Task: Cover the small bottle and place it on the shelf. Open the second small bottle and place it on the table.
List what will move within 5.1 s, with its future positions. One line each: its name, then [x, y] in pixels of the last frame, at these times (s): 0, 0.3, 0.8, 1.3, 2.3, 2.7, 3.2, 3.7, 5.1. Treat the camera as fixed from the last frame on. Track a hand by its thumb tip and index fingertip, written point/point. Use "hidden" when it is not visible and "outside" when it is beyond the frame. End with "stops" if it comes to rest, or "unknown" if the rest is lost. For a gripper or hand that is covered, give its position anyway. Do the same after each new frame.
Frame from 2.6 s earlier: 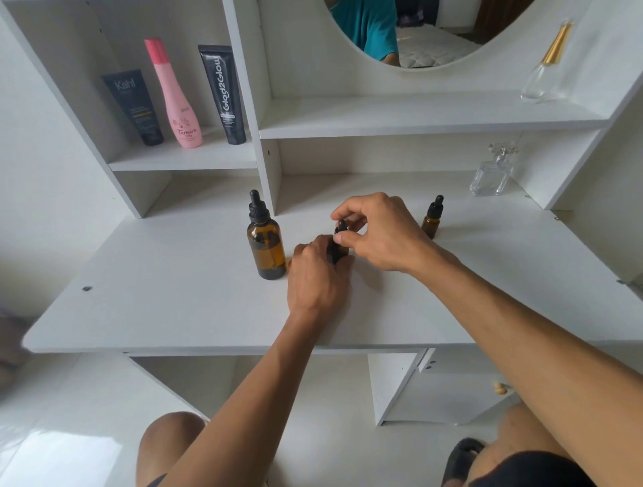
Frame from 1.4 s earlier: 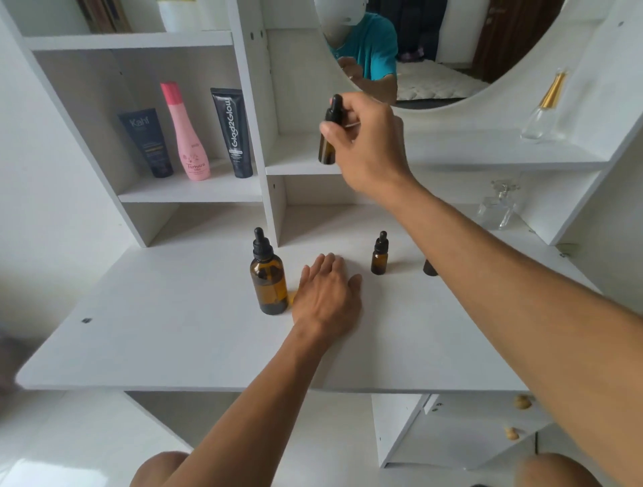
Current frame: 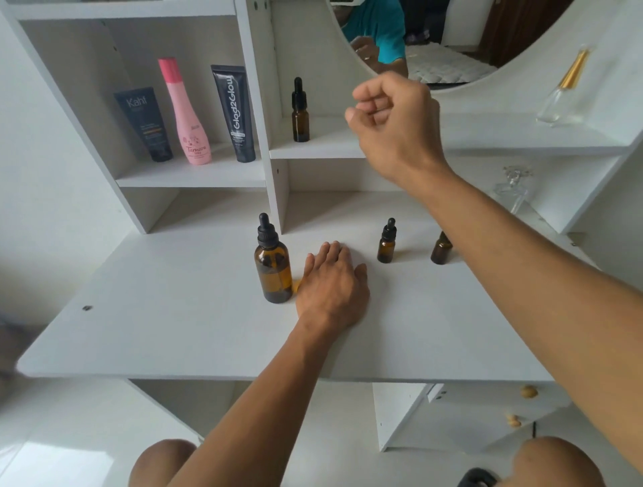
small amber dropper bottle: [386, 249] [386, 249] [387, 249] [363, 272] [350, 278] [351, 279] [352, 279] stops
small black dropper cap: [389, 230] [389, 230] [392, 226] [366, 249] [358, 260] [359, 260] [359, 260] [360, 256] [414, 274]
left hand: [359, 263]/[343, 243] [357, 265]/[345, 264] [358, 265]/[345, 264] [377, 286]/[366, 270] [370, 280]/[361, 284] [367, 280]/[359, 289] [366, 282]/[358, 289] [365, 281]/[359, 278] [366, 289]/[356, 277]
right hand: [354, 111]/[358, 100] [388, 198]/[389, 186] [384, 234]/[390, 227] [359, 256]/[363, 244] [351, 266]/[351, 257] [347, 270]/[356, 261] [344, 268]/[348, 254] [354, 266]/[346, 254] [396, 275]/[408, 256]

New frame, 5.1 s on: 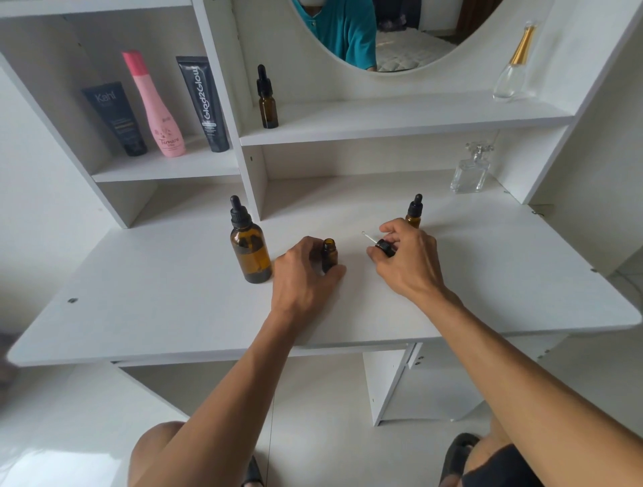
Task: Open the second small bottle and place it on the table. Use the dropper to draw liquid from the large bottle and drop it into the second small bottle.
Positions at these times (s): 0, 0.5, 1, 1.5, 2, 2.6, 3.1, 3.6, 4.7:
small black dropper cap: [385, 247] [379, 254] [375, 255] stops
large glass dropper with black bulb: [239, 214] [239, 214] [239, 214] [240, 208] [239, 184] [230, 167] [237, 199] [238, 201] [322, 156]
left hand: [339, 263]/[330, 253] [343, 278]/[307, 249] [255, 250]/[210, 239] [264, 244]/[243, 227] stops
right hand: [368, 249]/[378, 232] [362, 258]/[387, 225] [310, 218]/[322, 193] [219, 218]/[239, 211] [228, 186]/[229, 180] [218, 139]/[220, 152] [222, 175]/[231, 190] [225, 179]/[232, 190] [317, 124]/[314, 134]

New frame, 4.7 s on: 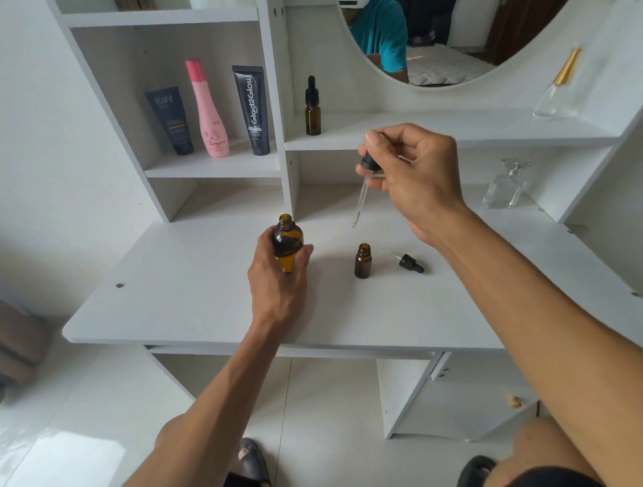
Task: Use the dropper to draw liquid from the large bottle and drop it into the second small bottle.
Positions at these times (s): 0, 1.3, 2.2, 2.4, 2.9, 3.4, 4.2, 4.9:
large glass dropper with black bulb: [370, 164] [375, 197] [373, 193] [374, 196] [335, 157] [288, 148] [284, 185] [285, 205]
right hand: [369, 133]/[365, 142] [369, 169]/[369, 179] [369, 164]/[370, 179] [369, 167]/[369, 181] [333, 126]/[327, 132] [283, 117]/[276, 125] [284, 163]/[273, 175] [280, 184]/[274, 193]

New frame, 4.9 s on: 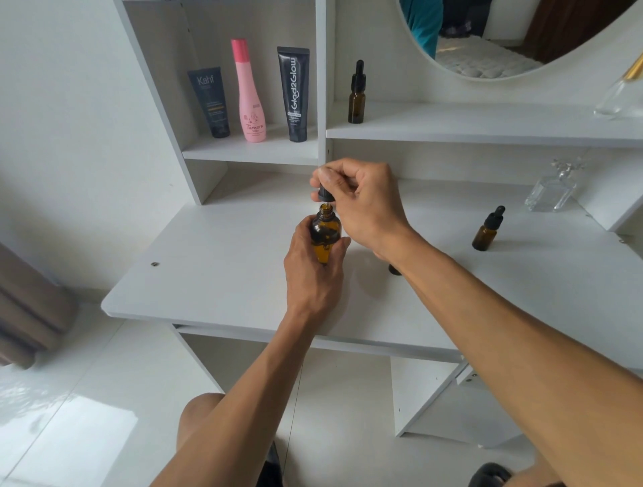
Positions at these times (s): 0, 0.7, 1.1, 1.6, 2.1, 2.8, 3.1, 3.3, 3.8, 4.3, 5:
large glass dropper with black bulb: [327, 194] [333, 165] [376, 128] [434, 159] [432, 180] [425, 188] [423, 189] [422, 190] [422, 190] [425, 165] [339, 138]
right hand: [325, 171]/[317, 181] [332, 138]/[327, 145] [381, 93]/[373, 101] [439, 128]/[431, 136] [436, 149]/[429, 157] [425, 159]/[421, 168] [422, 160]/[418, 171] [421, 161]/[418, 172] [421, 159]/[418, 175] [425, 133]/[423, 145] [329, 102]/[334, 116]

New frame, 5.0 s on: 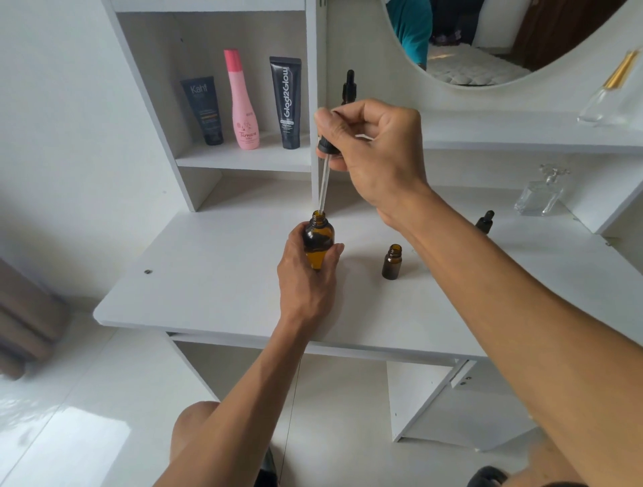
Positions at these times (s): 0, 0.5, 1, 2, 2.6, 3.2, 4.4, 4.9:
large glass dropper with black bulb: [330, 147] [324, 166] [318, 195] [318, 201] [345, 149] [421, 171] [414, 198] [412, 199]
right hand: [320, 112]/[325, 125] [314, 137]/[319, 151] [308, 171]/[315, 184] [308, 178]/[312, 186] [343, 115]/[345, 123] [420, 139]/[421, 149] [410, 170]/[411, 183] [406, 170]/[407, 185]

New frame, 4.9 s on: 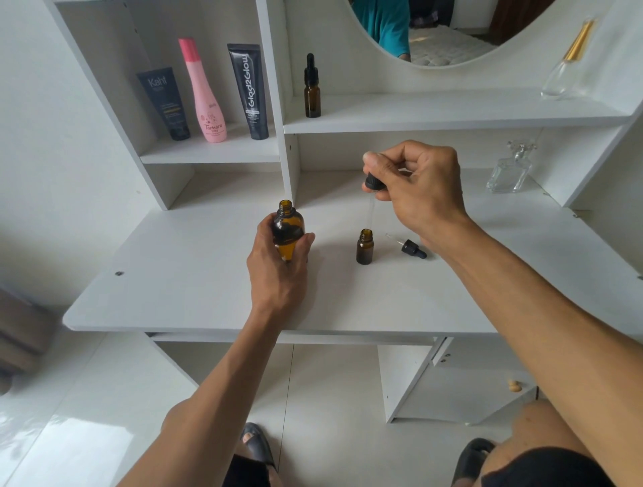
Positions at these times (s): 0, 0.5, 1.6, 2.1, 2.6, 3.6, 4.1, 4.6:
large glass dropper with black bulb: [376, 182] [373, 185] [367, 154] [287, 132] [283, 181] [285, 205] [285, 199] [285, 199]
left hand: [306, 233]/[280, 212] [307, 232]/[281, 212] [306, 232]/[282, 211] [307, 233]/[284, 213] [307, 232]/[284, 213] [305, 233]/[287, 215] [301, 231]/[256, 207] [380, 246]/[349, 219]
right hand: [367, 153]/[370, 167] [365, 155]/[369, 169] [362, 119]/[366, 136] [275, 97]/[280, 111] [271, 158]/[278, 167] [269, 188]/[280, 190] [330, 153]/[333, 164] [400, 244]/[411, 228]

